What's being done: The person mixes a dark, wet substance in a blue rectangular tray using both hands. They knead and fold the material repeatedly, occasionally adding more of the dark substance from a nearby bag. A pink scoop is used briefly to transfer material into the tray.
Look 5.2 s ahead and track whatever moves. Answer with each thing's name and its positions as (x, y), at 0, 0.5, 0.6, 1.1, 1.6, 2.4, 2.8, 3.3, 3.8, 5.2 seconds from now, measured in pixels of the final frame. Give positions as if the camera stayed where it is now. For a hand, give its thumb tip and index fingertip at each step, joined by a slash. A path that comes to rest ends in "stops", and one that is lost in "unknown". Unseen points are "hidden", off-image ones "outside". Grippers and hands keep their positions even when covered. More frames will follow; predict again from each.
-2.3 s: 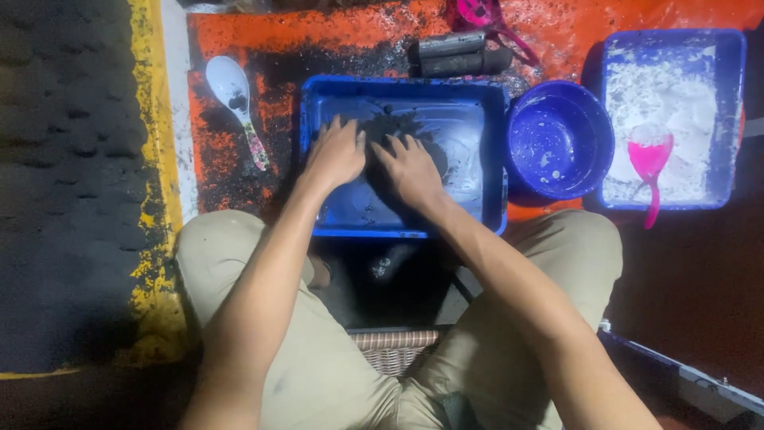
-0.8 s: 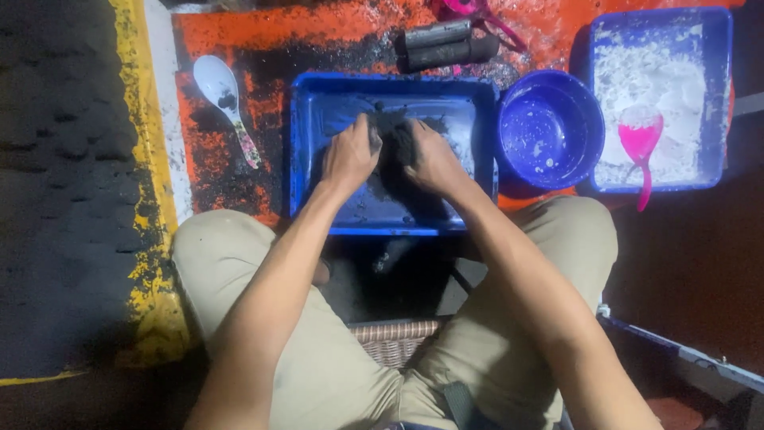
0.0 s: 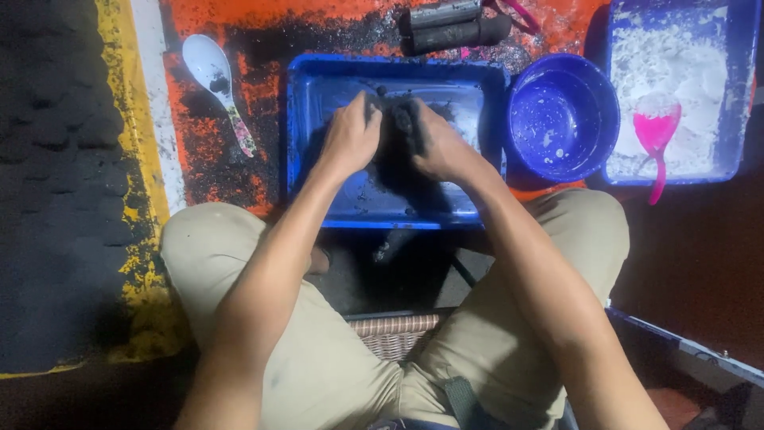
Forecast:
dark wet charcoal mixture: (393, 129) (393, 127) (394, 125) (389, 119) (393, 134) (403, 153) (391, 131) (395, 134) (399, 131) (398, 163)
left hand: (375, 112)/(377, 115) (383, 113)/(381, 116) (382, 110)/(379, 118) (369, 111)/(374, 102) (370, 140)/(366, 110) (397, 185)/(370, 140) (388, 164)/(387, 130) (380, 142)/(371, 148) (385, 118)/(386, 117) (377, 216)/(335, 158)
right hand: (406, 149)/(399, 111) (423, 149)/(415, 123) (419, 153)/(411, 120) (422, 146)/(410, 125) (416, 153)/(410, 107) (422, 204)/(434, 132) (400, 181)/(389, 139) (416, 147)/(418, 124) (424, 138)/(424, 104) (470, 169)/(480, 124)

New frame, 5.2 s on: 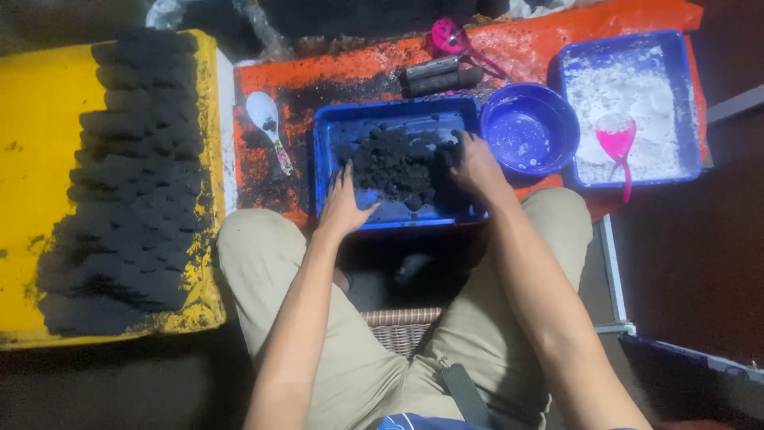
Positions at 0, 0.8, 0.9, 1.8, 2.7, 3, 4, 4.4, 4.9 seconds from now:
dark wet charcoal mixture: (395, 165) (387, 153) (385, 152) (398, 149) (393, 145) (397, 146) (371, 148) (383, 161) (394, 162)
left hand: (380, 205)/(349, 163) (377, 178)/(374, 154) (377, 174)/(372, 158) (379, 134)/(375, 147) (373, 134)/(378, 131) (379, 134)/(374, 147) (352, 136)/(353, 133) (367, 153)/(362, 155) (405, 185)/(392, 141)
right hand: (452, 169)/(456, 134) (405, 180)/(397, 159) (405, 176)/(398, 157) (423, 143)/(422, 135) (418, 147)/(416, 116) (429, 142)/(425, 125) (381, 163)/(371, 145) (409, 179)/(418, 138) (409, 181)/(395, 161)

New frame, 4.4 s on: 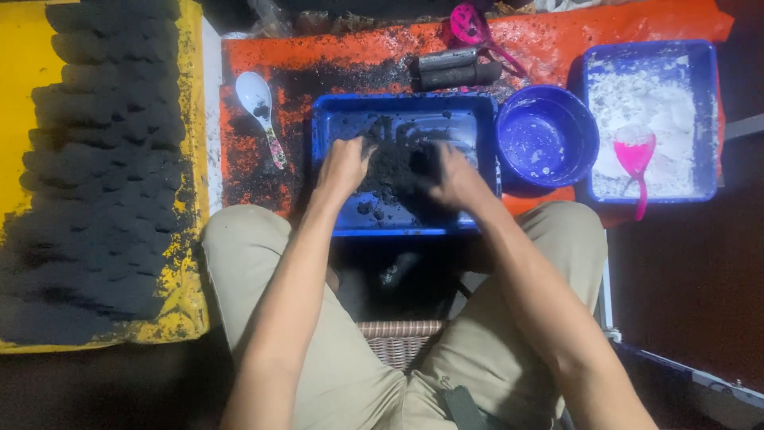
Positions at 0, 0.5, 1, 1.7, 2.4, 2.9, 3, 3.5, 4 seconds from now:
dark wet charcoal mixture: (392, 165) (401, 165) (416, 150) (428, 162) (412, 159) (411, 153) (411, 154) (410, 164) (415, 154)
left hand: (374, 154)/(368, 155) (415, 193)/(402, 143) (408, 194)/(401, 152) (395, 175)/(395, 161) (386, 147)/(385, 132) (396, 133)/(395, 133) (398, 131)/(399, 126) (396, 126)/(393, 128) (397, 138)/(396, 134)
right hand: (420, 187)/(432, 142) (416, 185)/(402, 162) (432, 145)/(434, 134) (448, 154)/(448, 122) (434, 149)/(433, 121) (427, 145)/(427, 109) (425, 143)/(427, 108) (437, 131)/(434, 110) (433, 143)/(433, 126)

